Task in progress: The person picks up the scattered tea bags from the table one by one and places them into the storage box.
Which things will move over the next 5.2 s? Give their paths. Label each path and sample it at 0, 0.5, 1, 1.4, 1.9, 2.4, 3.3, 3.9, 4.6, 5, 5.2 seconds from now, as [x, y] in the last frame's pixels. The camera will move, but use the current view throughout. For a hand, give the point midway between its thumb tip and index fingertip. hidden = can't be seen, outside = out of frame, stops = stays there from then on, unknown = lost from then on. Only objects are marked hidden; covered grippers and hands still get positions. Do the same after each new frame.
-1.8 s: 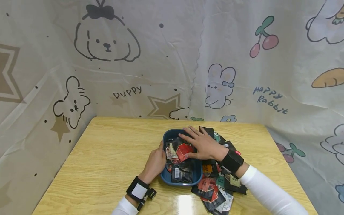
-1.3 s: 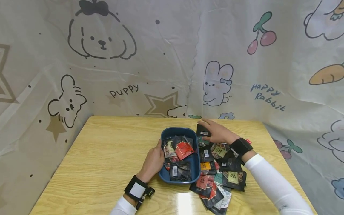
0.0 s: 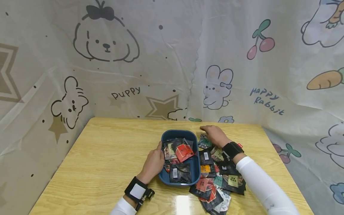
black tea bag with barcode: [203, 129] [178, 135] [175, 153] [178, 155] [178, 155] [178, 155] [178, 155] [178, 155] hidden hidden hidden
green-label tea bag: [205, 142] [205, 142] [205, 142] [207, 142] [209, 142] [209, 139] [205, 128] [170, 150] [176, 150] stops
right hand: [197, 128] [179, 132] [167, 149] [188, 129] [201, 139] [203, 138] [200, 128] [169, 146] [193, 140] [209, 152] [208, 155]

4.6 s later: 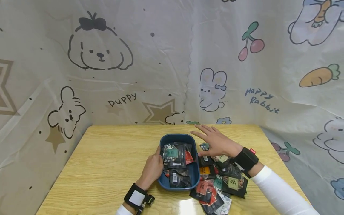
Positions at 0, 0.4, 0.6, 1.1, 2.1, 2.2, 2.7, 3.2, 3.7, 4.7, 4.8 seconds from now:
black tea bag with pale yellow label: [221, 159] [221, 159] [216, 156] [216, 153] [167, 153] [165, 154] [168, 152] [171, 158] stops
right hand: [190, 143] [207, 154] [206, 157] [208, 149] [166, 145] [163, 150] [169, 150] [202, 145] [212, 157] [208, 146] [209, 145]

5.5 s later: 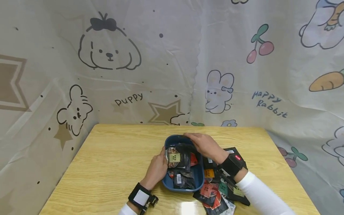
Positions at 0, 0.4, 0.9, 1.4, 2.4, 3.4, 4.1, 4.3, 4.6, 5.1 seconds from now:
black tea bag with barcode: [187, 142] [179, 148] [179, 148] [179, 148] [179, 148] hidden hidden hidden hidden hidden
black tea bag with barcode: [232, 152] [232, 152] [232, 153] [232, 153] [226, 154] [177, 142] [180, 146] stops
right hand: [184, 136] [173, 147] [202, 136] [220, 151] [219, 151] [172, 140] [196, 142] [206, 152] [202, 166] [201, 160]

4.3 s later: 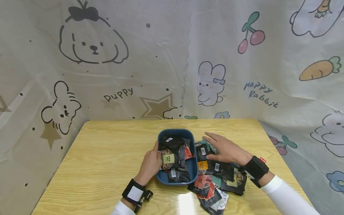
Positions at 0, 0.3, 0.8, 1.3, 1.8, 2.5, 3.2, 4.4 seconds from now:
black tea bag with barcode: [203, 152] [201, 152] [202, 153] [204, 134] [179, 136] [178, 143] stops
green-label tea bag: hidden [223, 146] [223, 146] [223, 146] [223, 146] [222, 147] [222, 147] [189, 131]
right hand: [199, 146] [195, 159] [195, 154] [198, 135] [174, 136] [191, 136] [215, 149] [187, 131]

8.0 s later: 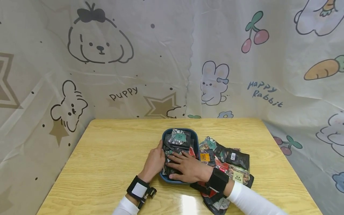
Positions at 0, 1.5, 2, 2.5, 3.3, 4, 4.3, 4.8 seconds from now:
black tea bag with barcode: [238, 159] [232, 154] [229, 139] [190, 151] [184, 167] stops
right hand: [165, 167] [224, 150] [221, 137] [186, 150] [203, 150] [225, 164] [224, 176] [223, 168]

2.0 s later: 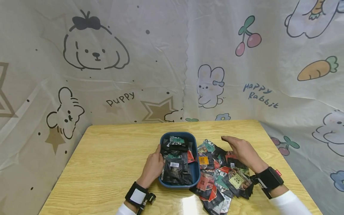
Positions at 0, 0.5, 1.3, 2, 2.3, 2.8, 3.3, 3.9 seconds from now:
black tea bag with barcode: [226, 141] [189, 154] [183, 170] stops
black tea bag with pale yellow label: [238, 181] [238, 181] [238, 181] [238, 181] [236, 180] [233, 174] [236, 168] [195, 141]
right hand: [219, 139] [184, 153] [202, 153] [223, 166] [223, 178] [221, 171] [225, 162] [191, 140]

